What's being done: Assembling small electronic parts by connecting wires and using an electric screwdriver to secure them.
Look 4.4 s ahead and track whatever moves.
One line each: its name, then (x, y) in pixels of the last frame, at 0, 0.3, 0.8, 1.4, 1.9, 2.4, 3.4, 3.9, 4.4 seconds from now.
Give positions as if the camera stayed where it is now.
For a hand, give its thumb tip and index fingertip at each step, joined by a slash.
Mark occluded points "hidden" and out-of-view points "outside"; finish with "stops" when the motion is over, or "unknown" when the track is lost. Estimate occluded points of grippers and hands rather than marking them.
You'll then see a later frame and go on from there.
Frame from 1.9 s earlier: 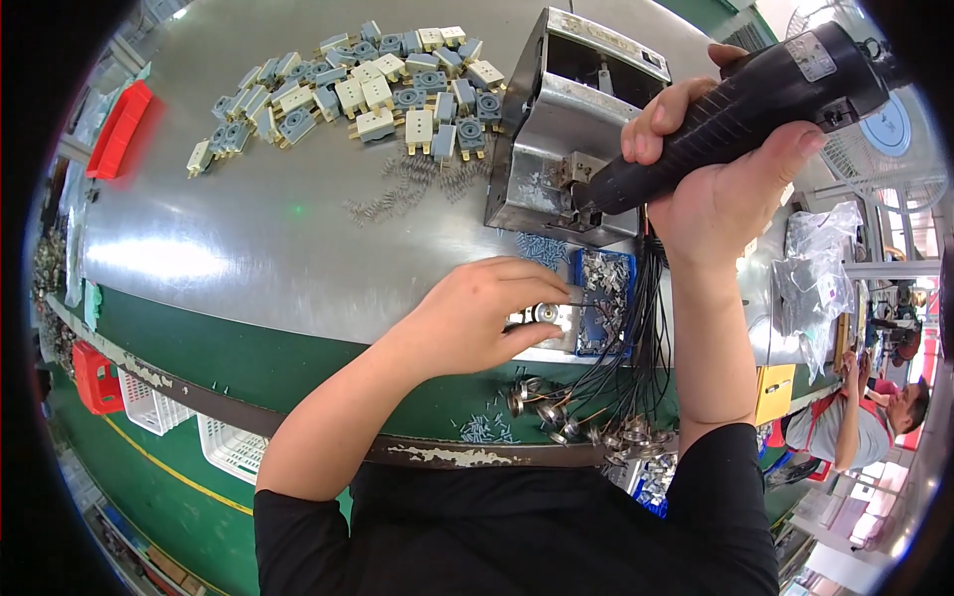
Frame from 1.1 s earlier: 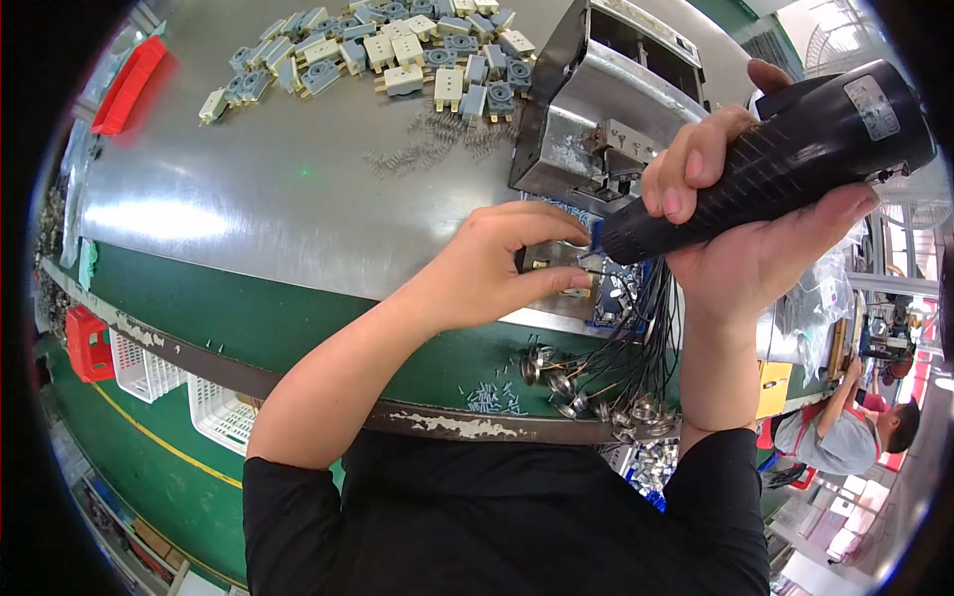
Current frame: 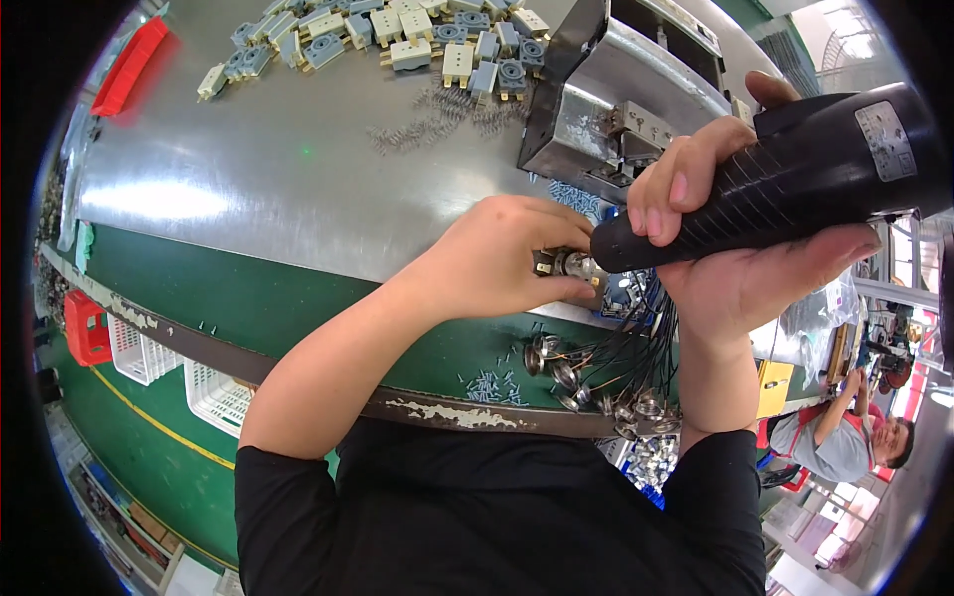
black electric screwdriver: (775, 182) (743, 178) (711, 207) (703, 233) (735, 174) (713, 111) stops
assembled thermostat with black wire: (571, 264) (563, 265) (564, 262) (561, 261) (580, 297) (603, 282) (787, 315) (814, 169) (798, 152)
left hand: (581, 295)/(583, 251) (581, 292)/(577, 256) (583, 286)/(584, 250) (580, 288)/(580, 251) (592, 323)/(602, 287) (598, 299)/(598, 266) (599, 384)/(611, 311) (569, 391)/(580, 365) (563, 398)/(581, 378)
right hand: (899, 257)/(711, 58) (888, 322)/(722, 72) (862, 329)/(712, 69) (833, 376)/(707, 126) (817, 200)/(742, 98) (640, 288)/(635, 239) (768, 322)/(755, 280) (814, 164)/(816, 170) (704, 248)/(703, 242)

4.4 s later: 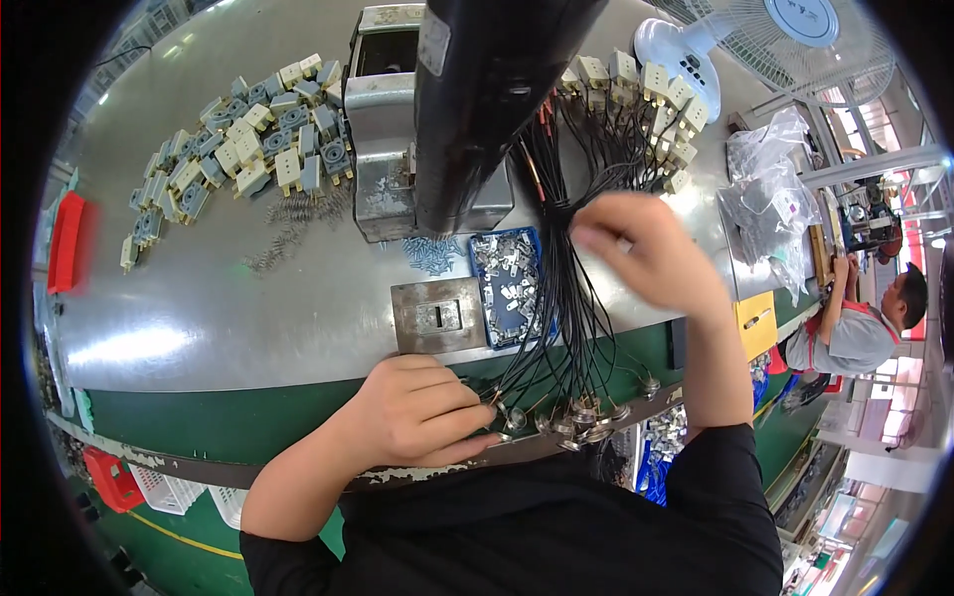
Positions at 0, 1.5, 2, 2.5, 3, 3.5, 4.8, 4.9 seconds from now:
round metal capsule with black wire: (486, 413) (395, 351) (397, 357) (401, 357) (412, 369) (487, 405) (397, 330) (403, 323)
left hand: (490, 434)/(489, 415) (423, 371)/(399, 328) (421, 369)/(416, 339) (425, 368)/(419, 341) (440, 377)/(431, 354) (486, 431)/(499, 416) (413, 350)/(407, 297) (413, 340)/(415, 290)
right hand: (584, 236)/(583, 230) (585, 271)/(587, 259) (563, 277)/(553, 263) (577, 344)/(572, 305) (517, 388)/(515, 366) (701, 226)/(681, 229) (486, 342)/(447, 323) (487, 337)/(451, 318)

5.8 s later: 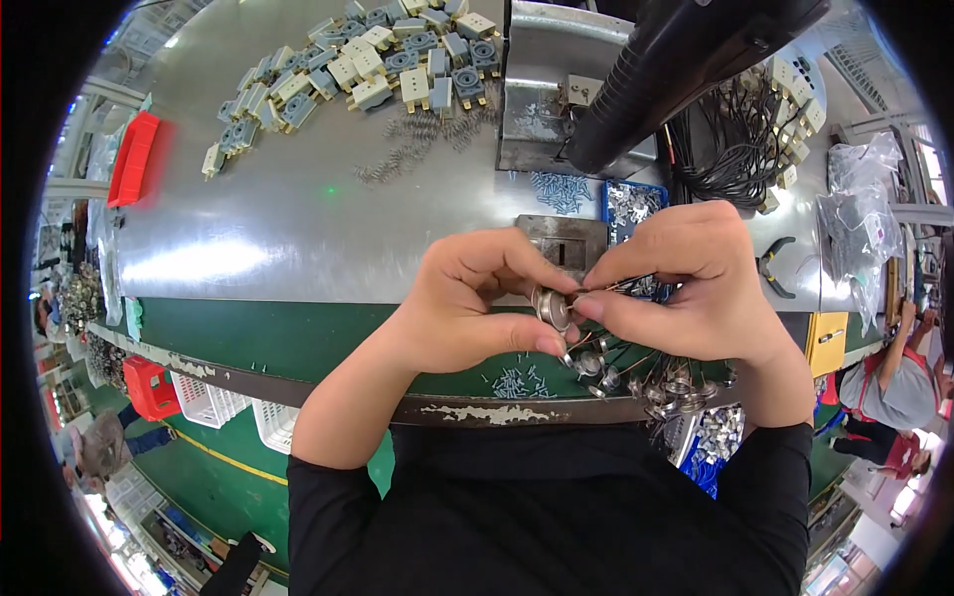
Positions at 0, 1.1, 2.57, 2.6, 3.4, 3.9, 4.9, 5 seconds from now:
round metal capsule with black wire: (553, 308) (545, 237) (552, 260) (547, 258) (582, 268) (549, 284) (724, 248) (716, 249)
grey and cream switch block: (213, 161) (213, 161) (213, 161) (213, 161) (215, 189) (415, 265) (565, 258) (562, 260)
left hand: (554, 359)/(559, 282) (525, 236)/(526, 226) (546, 257)/(566, 263) (544, 258)/(566, 269) (224, 196)/(212, 187) (383, 273)/(419, 183) (566, 285)/(579, 235) (558, 279)/(564, 238)
right hand: (587, 310)/(598, 294) (589, 280)/(556, 219) (597, 273)/(565, 232) (593, 276)/(562, 232) (642, 234)/(639, 218) (636, 228)/(634, 212) (686, 233)/(695, 223) (680, 233)/(691, 223)

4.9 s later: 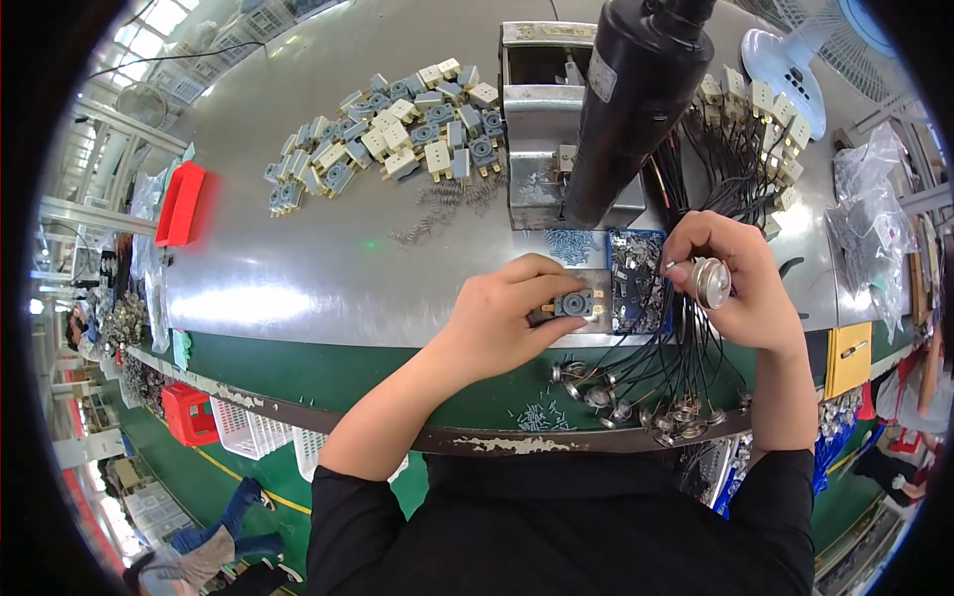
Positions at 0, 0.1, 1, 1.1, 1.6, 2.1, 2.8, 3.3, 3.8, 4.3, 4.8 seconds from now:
round metal capsule with black wire: (711, 282) (703, 283) (635, 310) (603, 318) (604, 306) (637, 279) (600, 279) (572, 290) (578, 300) stops
small coil spring: hidden hidden hidden (508, 231) (519, 274) (562, 293) hidden hidden hidden hidden hidden
left hand: (578, 327)/(586, 283) (571, 322)/(574, 286) (493, 245)/(496, 230) (498, 248)/(505, 228) (508, 275)/(519, 260) (564, 307)/(569, 286) (575, 309)/(570, 287) (576, 319)/(579, 264) (583, 319)/(583, 282) stops
right hand: (675, 273)/(683, 263) (671, 273)/(679, 263) (667, 311)/(646, 299) (662, 324)/(643, 315) (637, 334)/(626, 310) (661, 304)/(651, 300) (649, 299)/(643, 284) (619, 294)/(611, 281) (618, 297)/(608, 286) (619, 299)/(604, 290) (627, 286)/(606, 276)

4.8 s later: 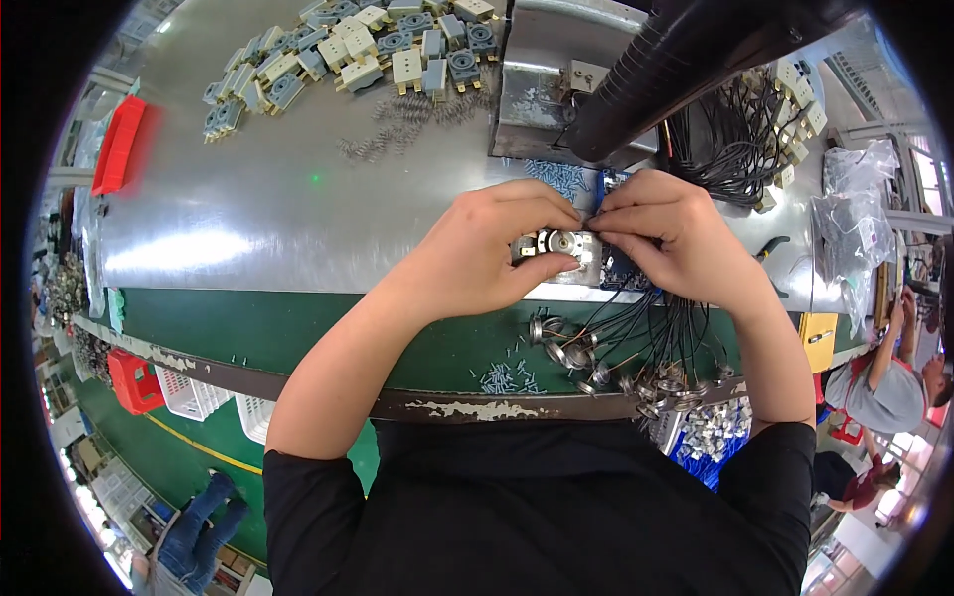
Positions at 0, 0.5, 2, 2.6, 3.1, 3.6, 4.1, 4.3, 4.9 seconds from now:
black electric screwdriver: (683, 60) (683, 60) (716, 45) (745, 28) (744, 27) (772, 126) (772, 144) (780, 174) (774, 215)
right hand: (620, 236)/(598, 221) (607, 227)/(595, 216) (824, 34)/outside unknown

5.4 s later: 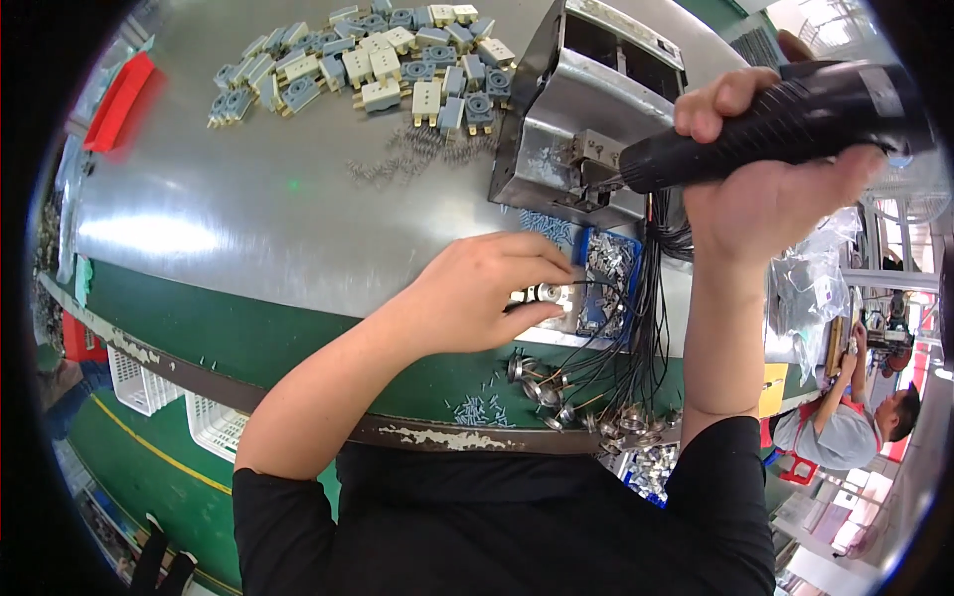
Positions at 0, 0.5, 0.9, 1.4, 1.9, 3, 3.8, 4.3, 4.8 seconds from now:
black electric screwdriver: (775, 127) (754, 98) (766, 106) (654, 237) (605, 247) (599, 298) (766, 188) (762, 171) (762, 171)
round metal capsule with black wire: (547, 292) (550, 293) (552, 293) (549, 289) (549, 287) (541, 285) (556, 318) (550, 298) (559, 313)
grey and cream switch block: (534, 295) (537, 295) (538, 294) (535, 291) (538, 290) (531, 288) (535, 323) (529, 303) (541, 314)
left hand: (545, 311)/(562, 281) (550, 313)/(563, 283) (549, 312)/(565, 282) (556, 309)/(561, 280) (558, 311)/(555, 285) (561, 310)/(559, 281) (549, 334)/(559, 312) (543, 315)/(551, 289) (559, 332)/(566, 297)
right hand: (893, 202)/(770, 44) (862, 133)/(729, 29) (866, 132)/(717, 24) (870, 349)/(692, 81) (854, 354)/(662, 82) (805, 384)/(639, 162) (783, 211)/(772, 125) (559, 335)/(568, 284) (582, 325)/(598, 299)

